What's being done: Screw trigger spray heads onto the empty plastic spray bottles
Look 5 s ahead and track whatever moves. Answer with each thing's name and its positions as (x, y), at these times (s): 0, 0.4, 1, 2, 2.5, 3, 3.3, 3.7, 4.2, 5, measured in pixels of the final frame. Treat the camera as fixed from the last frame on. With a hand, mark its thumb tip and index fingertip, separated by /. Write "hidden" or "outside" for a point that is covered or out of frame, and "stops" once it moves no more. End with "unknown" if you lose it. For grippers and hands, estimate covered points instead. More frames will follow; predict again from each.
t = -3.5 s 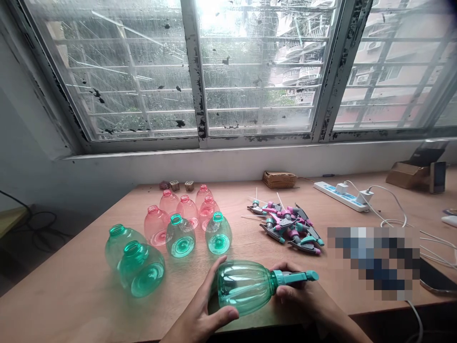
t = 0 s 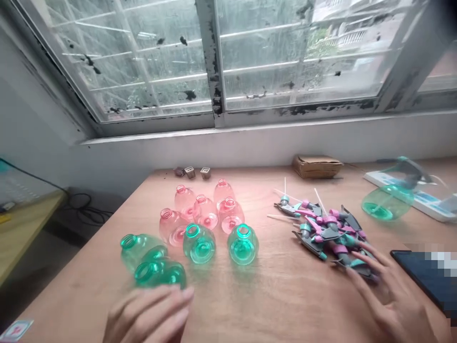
green plastic bottle: (161, 274) (161, 274) (179, 279) (236, 297) (250, 295) (254, 289) (268, 283) (265, 280) (280, 292) (281, 300)
teal and grey trigger spray head: (355, 264) (355, 264) (351, 270) (408, 334) outside (381, 315) (333, 309) (338, 329) (359, 337) (356, 330)
right hand: (350, 273)/(350, 254) (342, 269)/(345, 245) (336, 270)/(348, 262) outside outside (403, 342)/(391, 327) (334, 319)/(327, 277) (327, 326)/(313, 308) (345, 326)/(319, 306) (338, 335)/(326, 305)

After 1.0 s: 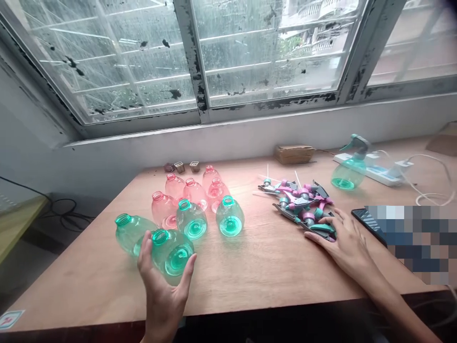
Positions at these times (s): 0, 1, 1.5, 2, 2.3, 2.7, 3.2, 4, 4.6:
green plastic bottle: (172, 252) (225, 264) (237, 261) (241, 255) (252, 248) (250, 248) (264, 256) (264, 262) (266, 263)
teal and grey trigger spray head: (320, 229) (343, 245) (337, 255) (333, 245) (300, 251) (302, 261) (317, 263) stops
left hand: (195, 253)/(148, 236) (223, 277)/(223, 250) (240, 277)/(238, 249) (245, 273)/(242, 245) (251, 275)/(253, 243) (243, 257)/(234, 229) (250, 293)/(237, 238) (256, 306)/(237, 239) (255, 308)/(239, 240)
right hand: (308, 229)/(318, 224) (360, 259)/(348, 253) (349, 267)/(340, 265) (345, 257)/(338, 251) (299, 255)/(296, 230) (292, 257)/(284, 252) (305, 254)/(290, 251) (301, 264)/(296, 251) (302, 268)/(294, 252)

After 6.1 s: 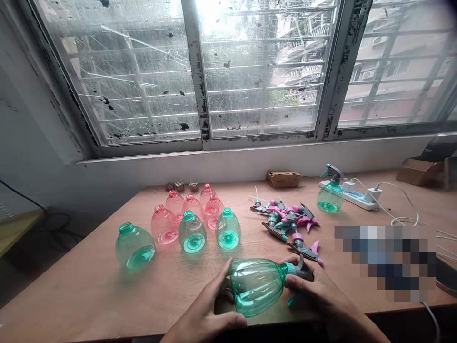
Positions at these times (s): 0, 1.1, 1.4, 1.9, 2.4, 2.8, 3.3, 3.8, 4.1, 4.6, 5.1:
left hand: (240, 326)/(232, 259) (245, 333)/(232, 255) (242, 321)/(234, 259) (248, 335)/(233, 258) (247, 334)/(232, 254) (241, 313)/(229, 249) (241, 317)/(230, 252) (243, 317)/(230, 254) (242, 320)/(230, 252) (241, 320)/(230, 252) (241, 315)/(232, 253)

